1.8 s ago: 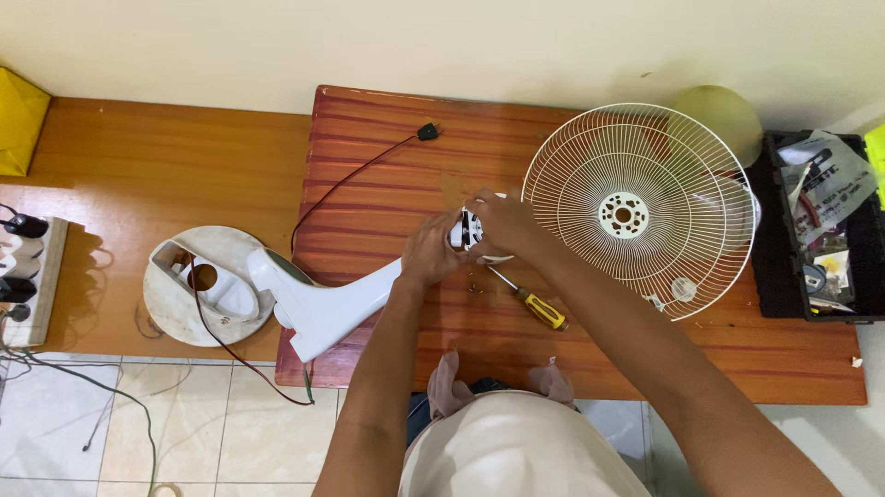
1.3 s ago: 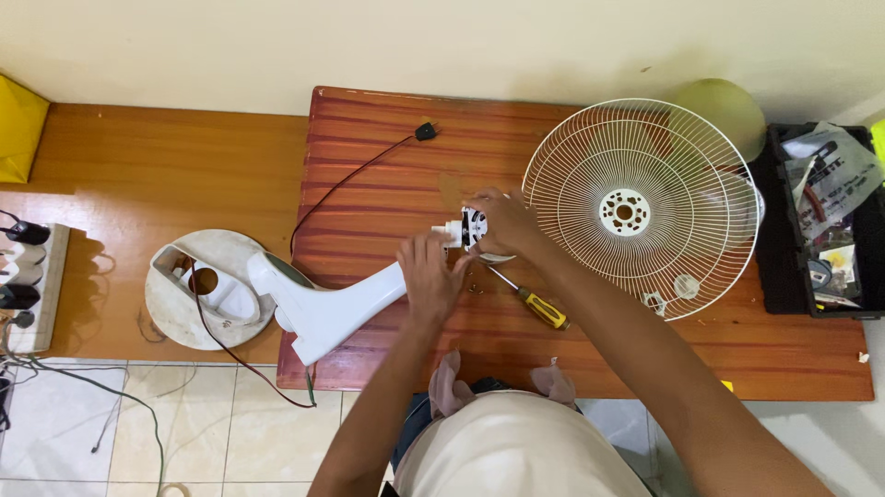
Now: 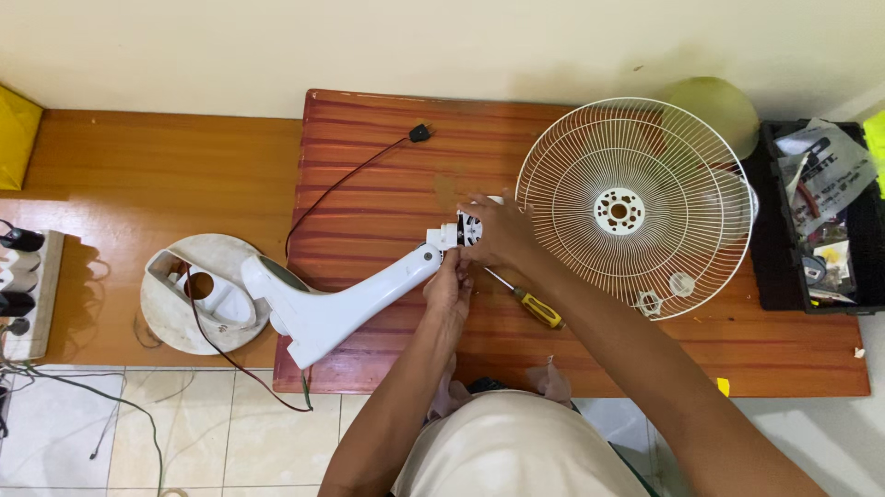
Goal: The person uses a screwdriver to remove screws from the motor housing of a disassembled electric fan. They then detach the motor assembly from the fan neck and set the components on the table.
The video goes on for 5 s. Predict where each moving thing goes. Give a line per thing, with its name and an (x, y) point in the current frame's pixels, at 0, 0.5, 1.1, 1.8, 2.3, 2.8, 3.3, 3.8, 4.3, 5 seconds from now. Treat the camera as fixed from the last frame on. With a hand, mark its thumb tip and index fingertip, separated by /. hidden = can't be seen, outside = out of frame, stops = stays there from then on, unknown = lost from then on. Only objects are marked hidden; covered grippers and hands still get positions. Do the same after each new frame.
yellow screwdriver handle: (541, 309) (541, 309) (541, 309) (541, 309) (541, 309) (533, 309) (526, 310) (545, 293) (570, 271) (566, 274)
metal screwdriver shaft: (499, 279) (499, 279) (499, 279) (499, 279) (499, 279) (499, 282) (498, 285) (507, 291) (470, 260) (469, 263)
left hand: (458, 248)/(460, 251) (464, 250)/(463, 255) (460, 253)/(465, 254) (460, 258)/(459, 248) (463, 259)/(459, 249) (466, 256)/(458, 246) (466, 263)/(453, 251) (465, 259)/(451, 248) (473, 262)/(449, 248) (473, 265)/(450, 256)
right hand: (462, 261)/(462, 206) (483, 274)/(466, 210) (483, 271)/(473, 205) (468, 268)/(468, 207) (468, 262)/(465, 208) (471, 259)/(512, 197) (518, 307)/(525, 283) (525, 332)/(514, 286) (492, 264)/(473, 247) (488, 268)/(472, 254)

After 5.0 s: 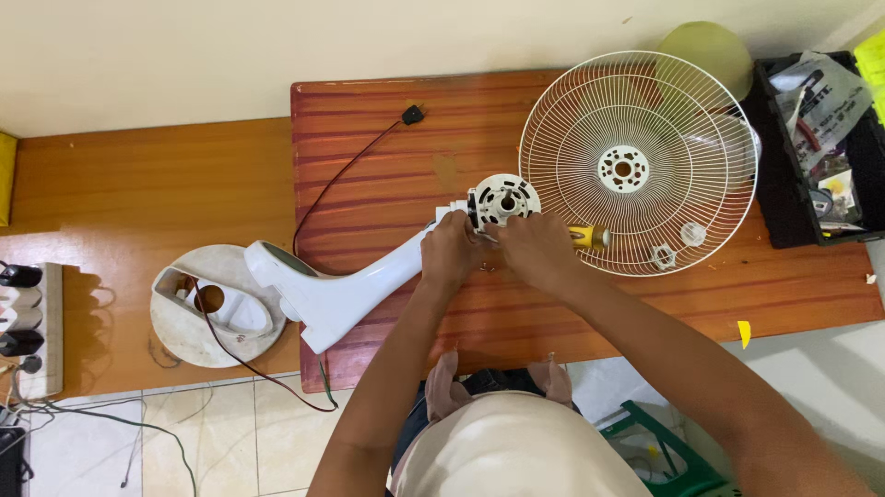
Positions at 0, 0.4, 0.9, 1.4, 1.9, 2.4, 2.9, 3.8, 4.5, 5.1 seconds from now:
yellow screwdriver handle: (586, 236) (584, 223) (572, 255) (578, 266) (581, 287) (583, 305) stops
metal screwdriver shaft: (488, 237) (488, 239) (502, 248) (514, 255) (525, 262) (544, 270) stops
left hand: (489, 241)/(465, 234) (486, 242)/(465, 236) (476, 240)/(462, 236) (476, 235)/(461, 232) (486, 225)/(464, 225) (495, 221)/(482, 229) (500, 232)/(485, 241) (505, 236)/(486, 245) stops
right hand: (506, 241)/(488, 229) (505, 244)/(490, 234) (495, 254)/(496, 243) (503, 263)/(489, 229) (534, 277)/(531, 272) (548, 232)/(548, 242) (522, 209)/(528, 196) (519, 215)/(520, 199) (523, 194)/(524, 198) (521, 196)/(522, 198)

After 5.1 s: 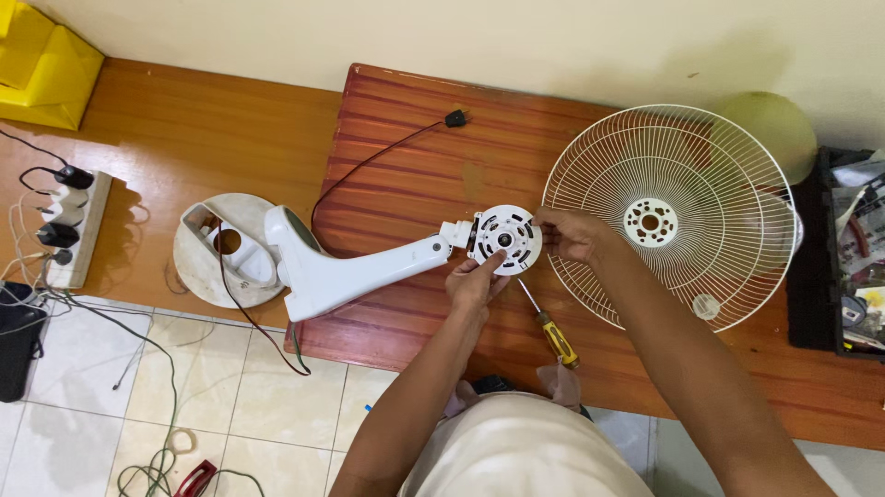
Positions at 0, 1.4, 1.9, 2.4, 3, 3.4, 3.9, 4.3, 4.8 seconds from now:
yellow screwdriver handle: (559, 341) (559, 341) (559, 341) (559, 341) (547, 346) (550, 333) (571, 344) (543, 289) (557, 297)
metal screwdriver shaft: (530, 295) (530, 295) (530, 295) (530, 295) (511, 296) (520, 309) (474, 306) (509, 284) (487, 287)
left hand: (502, 254)/(486, 258) (506, 246)/(487, 252) (508, 243)/(499, 247) (505, 239)/(496, 247) (517, 294)/(527, 296) (516, 302)/(527, 309) (448, 287)/(460, 286) (504, 293)/(503, 273) (526, 307)/(538, 304)
right hand: (529, 218)/(530, 221) (540, 249)/(543, 237) (533, 260)/(543, 240) (529, 281)/(538, 269) (529, 325)/(525, 317) (529, 337)/(541, 321) (554, 345)/(564, 340) (531, 304)/(522, 275) (550, 332)/(542, 300)

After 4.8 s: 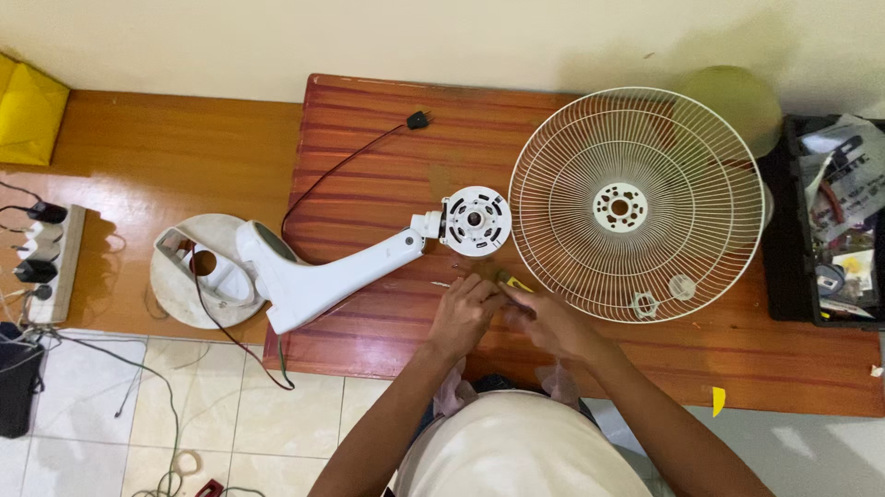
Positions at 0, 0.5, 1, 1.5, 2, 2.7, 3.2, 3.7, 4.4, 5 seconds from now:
metal screwdriver shaft: (445, 286) (518, 256) (502, 244) (503, 242) (508, 239) (516, 251) (549, 255) (575, 230) (565, 237) (555, 242)
left hand: (492, 301)/(503, 297) (495, 257)/(486, 234) (492, 252)/(485, 229) (494, 253)/(485, 234) (493, 251)/(484, 233) (495, 251)/(473, 233) (504, 249)/(447, 189) (502, 250)/(462, 198) stops
right hand: (521, 324)/(514, 292) (537, 267)/(522, 248) (507, 273)/(521, 254) (506, 267)/(515, 247) (530, 246)/(524, 241) (514, 259)/(511, 249) (506, 261)/(510, 252) (510, 257)/(521, 254) (503, 256)/(505, 250) (508, 241)/(502, 230)

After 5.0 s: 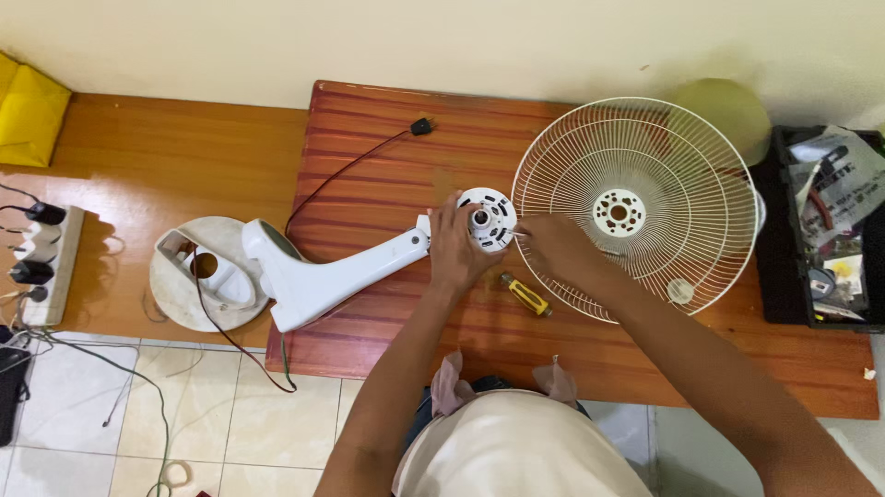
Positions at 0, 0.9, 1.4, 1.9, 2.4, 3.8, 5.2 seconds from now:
metal screwdriver shaft: (567, 243) (577, 227) (583, 218) (596, 230) (532, 224) (529, 219) (523, 240)
left hand: (506, 251)/(475, 207) (504, 255)/(477, 208) (504, 252)/(478, 208) (502, 251)/(476, 208) (508, 254)/(474, 206) (474, 274)/(446, 200) (465, 270)/(455, 204)
right hand: (517, 243)/(511, 233) (529, 238)/(523, 240) (518, 246)/(515, 243) (510, 268)/(528, 251) (501, 249)/(516, 217) (512, 232)/(515, 238) (507, 249)/(511, 240)

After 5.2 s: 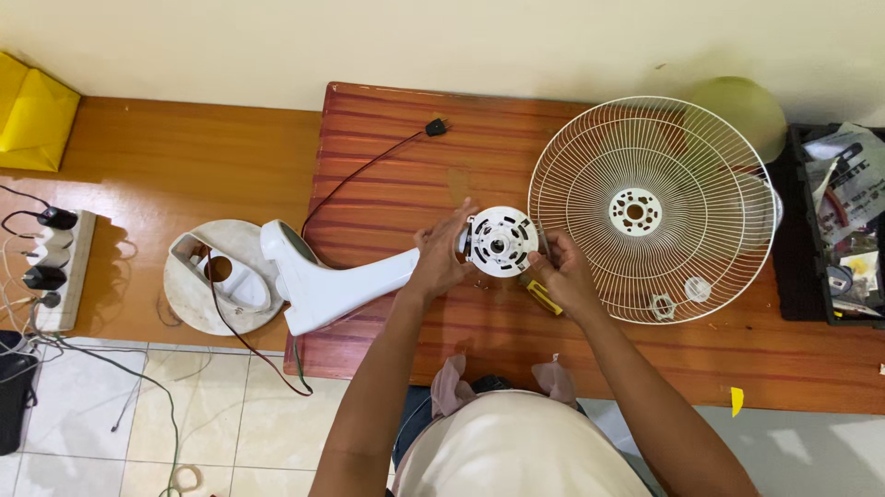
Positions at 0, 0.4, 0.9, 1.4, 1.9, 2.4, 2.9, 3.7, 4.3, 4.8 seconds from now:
metal screwdriver shaft: (543, 242) (543, 236) (544, 239) (509, 251) (473, 263) (471, 256) (470, 252) (473, 259) (472, 258) (480, 262)
right hand: (527, 251)/(530, 242) (528, 244)/(531, 239) (530, 241)/(536, 239) (502, 270)/(502, 263) (473, 268)/(475, 274) (478, 266)/(486, 273) (474, 259)/(484, 276) (478, 264)/(493, 270) (475, 261)/(486, 268) (477, 266)/(488, 275)

